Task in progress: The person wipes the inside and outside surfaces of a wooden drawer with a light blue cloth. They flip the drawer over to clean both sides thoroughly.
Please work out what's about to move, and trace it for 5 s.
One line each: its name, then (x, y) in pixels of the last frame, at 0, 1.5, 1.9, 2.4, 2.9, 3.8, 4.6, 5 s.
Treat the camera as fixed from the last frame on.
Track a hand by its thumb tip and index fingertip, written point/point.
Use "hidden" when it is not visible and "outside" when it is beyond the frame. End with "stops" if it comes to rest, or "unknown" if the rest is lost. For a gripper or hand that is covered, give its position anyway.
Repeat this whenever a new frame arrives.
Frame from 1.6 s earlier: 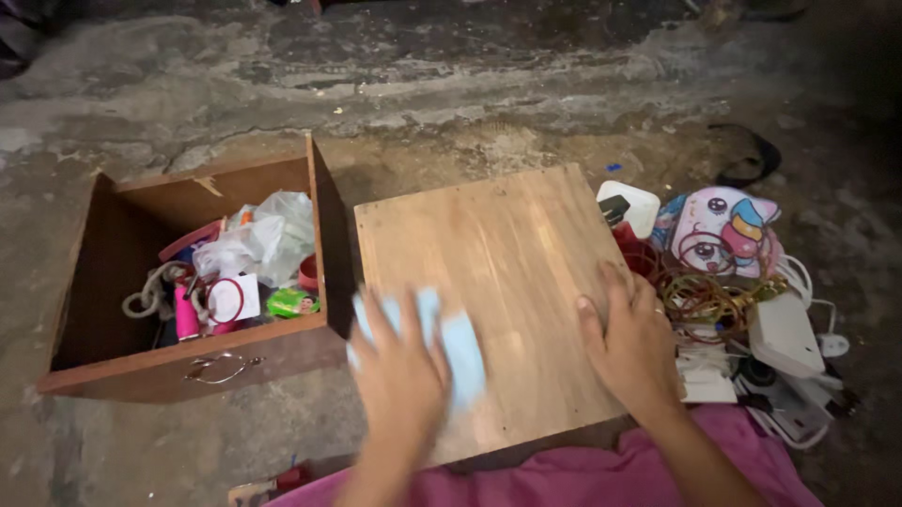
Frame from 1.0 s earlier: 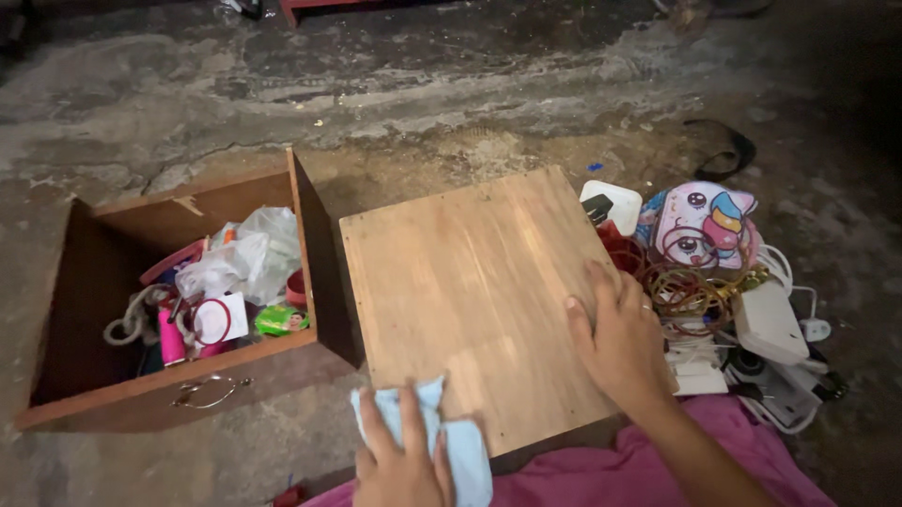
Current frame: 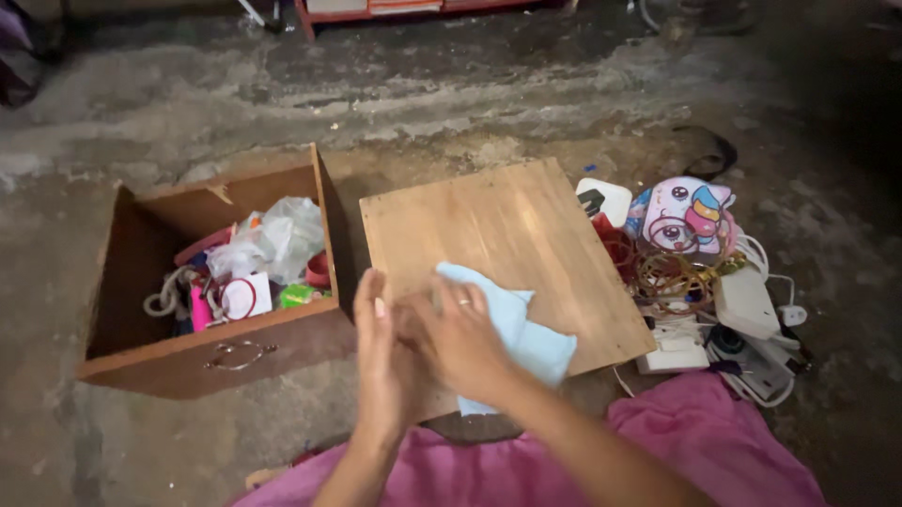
empty wooden drawer: (500, 282) (502, 282) (487, 288) (506, 293) (507, 290) (547, 365) (565, 292) (554, 290)
light blue cloth: (507, 335) (484, 232) (611, 293) (642, 300) (667, 292) (670, 229) (767, 283) (634, 402)
left hand: (386, 310)/(380, 276) (454, 292)/(389, 252) (379, 289)/(394, 277) (395, 321)/(428, 320) (387, 302)/(418, 294) (350, 463)/(384, 436) (475, 204)/(479, 221) (589, 162)/(549, 184)
right hand: (423, 339)/(416, 303) (424, 222)/(413, 202) (569, 261)/(594, 224) (622, 244)/(602, 259) (642, 230)/(617, 241) (668, 202)/(642, 189) (755, 276)/(767, 240) (620, 390)/(690, 331)

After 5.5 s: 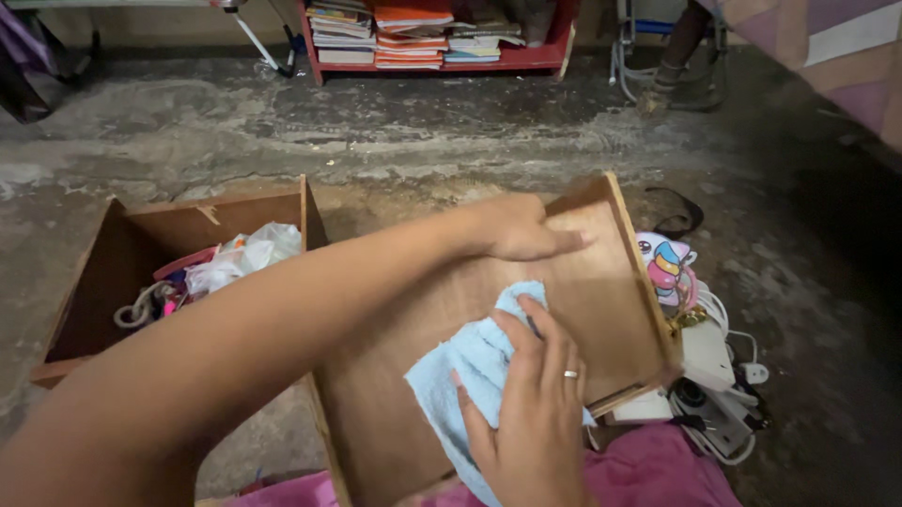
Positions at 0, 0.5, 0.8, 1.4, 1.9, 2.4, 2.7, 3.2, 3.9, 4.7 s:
empty wooden drawer: (493, 345) (466, 358) (468, 346) (471, 300) (458, 316) (456, 325) (461, 329) (446, 345) stops
light blue cloth: (479, 380) (462, 360) (468, 346) (387, 299) (473, 319) (453, 259) (475, 358) (509, 230) (520, 293) (460, 372)
left hand: (587, 239)/(541, 233) (550, 264)/(504, 267) (361, 253)/(316, 236) (311, 238)/(307, 218) (315, 251)/(300, 219) (312, 260)/(300, 225) (304, 260)/(297, 230) (299, 270)/(295, 235) stops
right hand: (461, 378)/(507, 311) (447, 353)/(485, 291) (448, 335)/(485, 276) (369, 298)/(356, 235) (466, 320)/(478, 284) (449, 248)/(458, 209) (458, 374)/(467, 325) (494, 232)/(510, 204) (519, 296)/(525, 271) (452, 366)/(464, 331)

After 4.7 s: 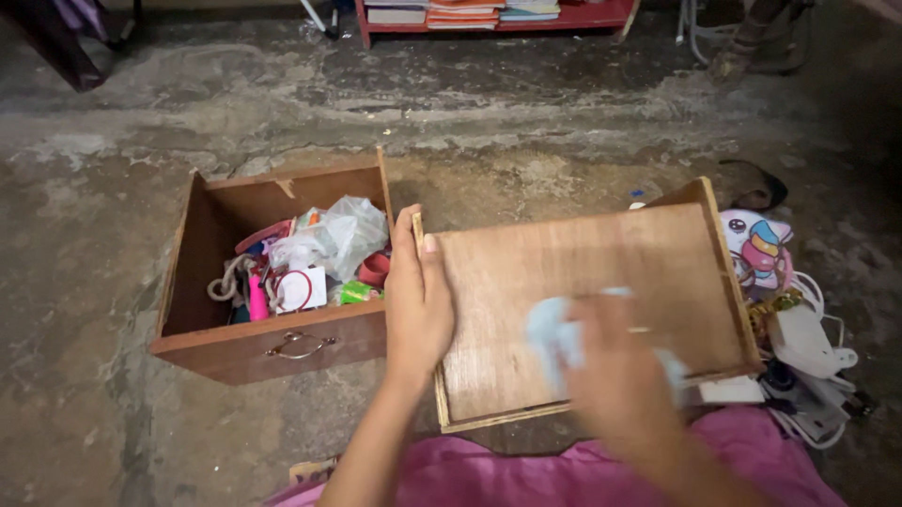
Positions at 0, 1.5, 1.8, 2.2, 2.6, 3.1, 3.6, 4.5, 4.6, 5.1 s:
light blue cloth: (578, 341) (557, 343) (461, 244) (642, 228) (491, 257) (503, 317) (579, 314) (562, 325) (489, 321) (484, 270)
right hand: (568, 335)/(582, 300) (553, 343)/(559, 304) (446, 248)/(439, 217) (606, 262)/(616, 232) (514, 265)/(512, 231) (493, 321)/(489, 287) (593, 328)/(591, 296) (565, 321)/(575, 290) (494, 317)/(486, 298) (518, 261)/(515, 239)

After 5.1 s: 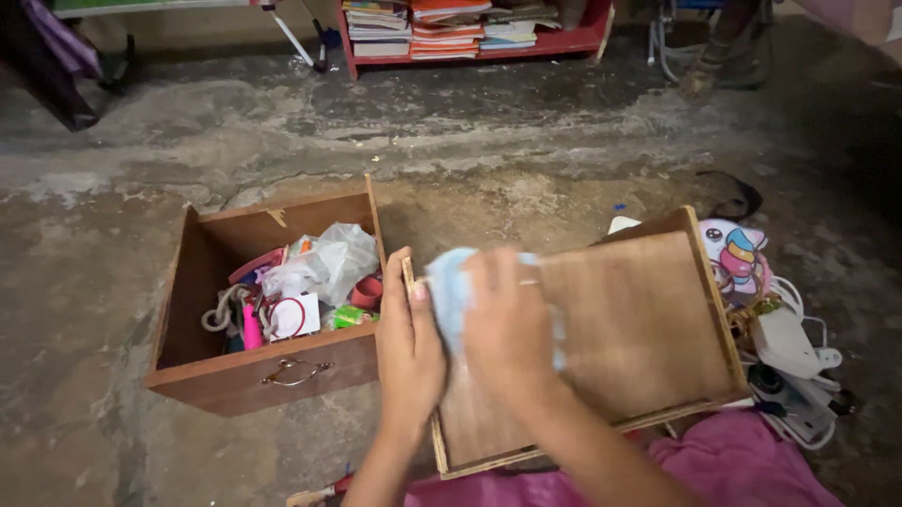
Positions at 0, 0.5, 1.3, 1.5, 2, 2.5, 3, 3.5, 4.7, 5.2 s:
light blue cloth: (472, 299) (478, 294) (662, 273) (548, 346) (476, 410) (470, 414) (482, 425) (458, 310) (517, 287) (649, 310)
left hand: (415, 286)/(403, 250) (411, 286)/(401, 249) (414, 288)/(401, 250) (412, 292)/(403, 255) (403, 295)/(408, 260) (401, 299)/(405, 261) (425, 296)/(408, 258) (414, 295)/(400, 258) (423, 292)/(404, 254) (422, 287)/(402, 252)
right hand: (505, 288)/(501, 267) (540, 297)/(550, 271) (636, 282)/(655, 251) (566, 349)/(573, 317) (470, 394)/(450, 356) (477, 412)/(455, 374) (511, 423)/(504, 391) (470, 321)/(475, 290) (522, 298)/(525, 271) (649, 322)/(667, 289)

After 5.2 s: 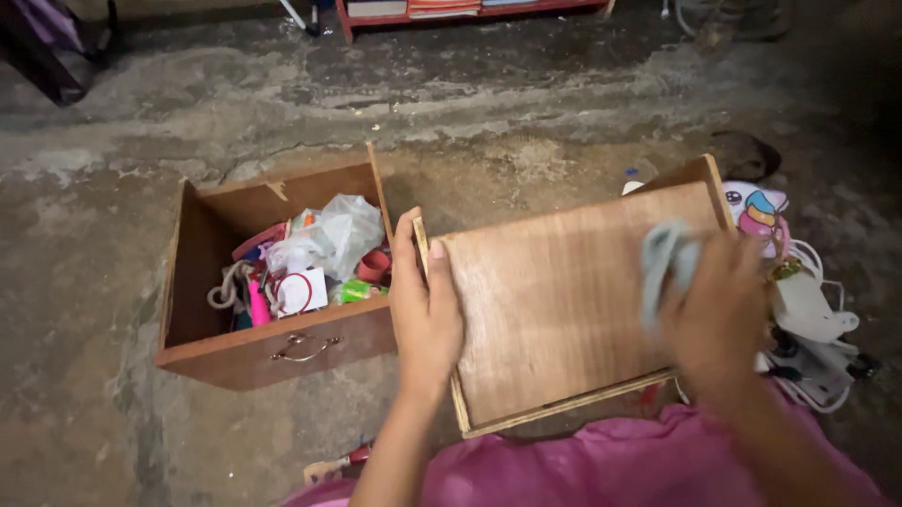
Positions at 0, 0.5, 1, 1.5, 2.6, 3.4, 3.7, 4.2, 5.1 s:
empty wooden drawer: (585, 300) (581, 303) (585, 305) (572, 296) (580, 297) (567, 297) (564, 283) (570, 276) (559, 272)
light blue cloth: (667, 268) (666, 200) (551, 219) (482, 319) (668, 266) (549, 303) (650, 214) (487, 245) (477, 213)
left hand: (434, 246)/(413, 211) (433, 249)/(412, 212) (432, 249)/(411, 213) (423, 243)/(404, 206) (428, 238)/(406, 202) (541, 288)/(455, 229) (685, 238)/(666, 179) (527, 264)/(499, 207) (482, 224)/(475, 170)
right hand: (664, 281)/(685, 247) (657, 202)/(671, 176) (558, 222)/(566, 203) (510, 326)/(509, 289) (657, 264)/(682, 231) (710, 214)/(710, 204) (716, 222)/(709, 201) (704, 209)/(696, 192) (697, 220)/(696, 202)

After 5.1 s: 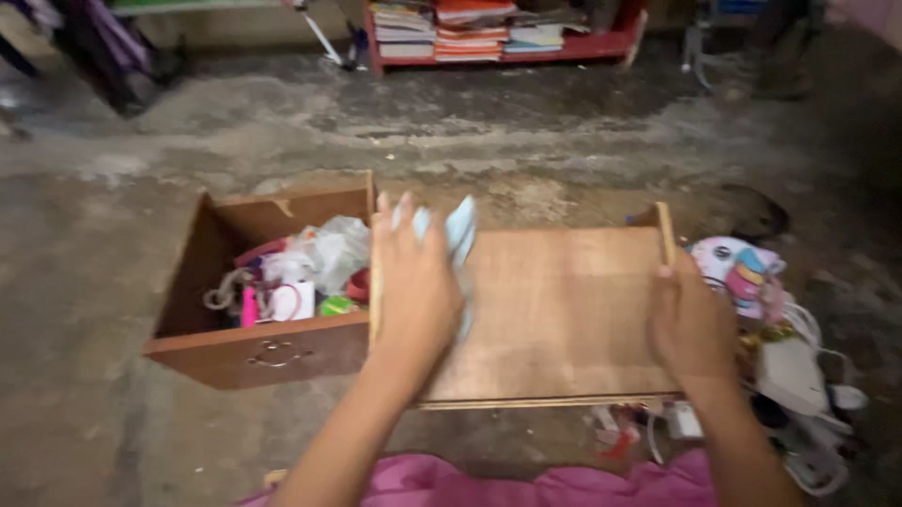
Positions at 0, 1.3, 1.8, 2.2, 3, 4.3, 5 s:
light blue cloth: (440, 246) (447, 259) (450, 267) (457, 240) (465, 340) (567, 303) (606, 303)
left hand: (446, 257)/(440, 208) (451, 276)/(450, 226) (455, 290)/(454, 243) (454, 247)/(459, 206) (472, 349)/(481, 297) (578, 316)/(603, 267) (606, 327)/(639, 284)
right hand: (665, 269)/(671, 252) (671, 263)/(675, 248) (668, 259)/(672, 248) (673, 258)/(675, 247) (674, 255)/(678, 250) (678, 252)/(678, 247) (668, 255)/(673, 242)

